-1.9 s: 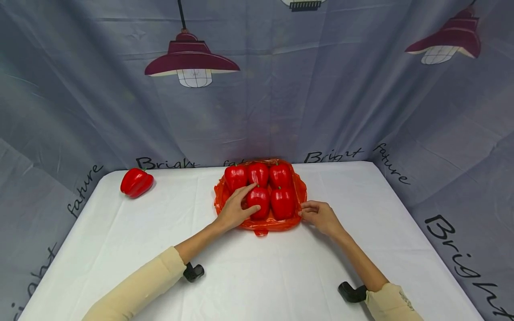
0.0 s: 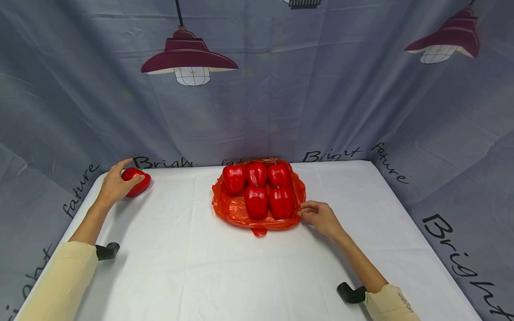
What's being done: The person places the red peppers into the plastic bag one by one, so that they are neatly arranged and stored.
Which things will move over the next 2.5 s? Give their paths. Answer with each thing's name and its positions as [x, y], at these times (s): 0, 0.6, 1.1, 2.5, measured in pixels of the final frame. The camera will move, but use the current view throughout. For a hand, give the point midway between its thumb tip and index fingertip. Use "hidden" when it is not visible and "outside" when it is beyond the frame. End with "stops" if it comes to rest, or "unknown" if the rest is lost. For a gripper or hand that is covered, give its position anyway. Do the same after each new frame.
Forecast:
red bell pepper: [135, 182] [136, 182] [140, 183] [211, 192]
left hand: [141, 168] [138, 172] [145, 173] [216, 185]

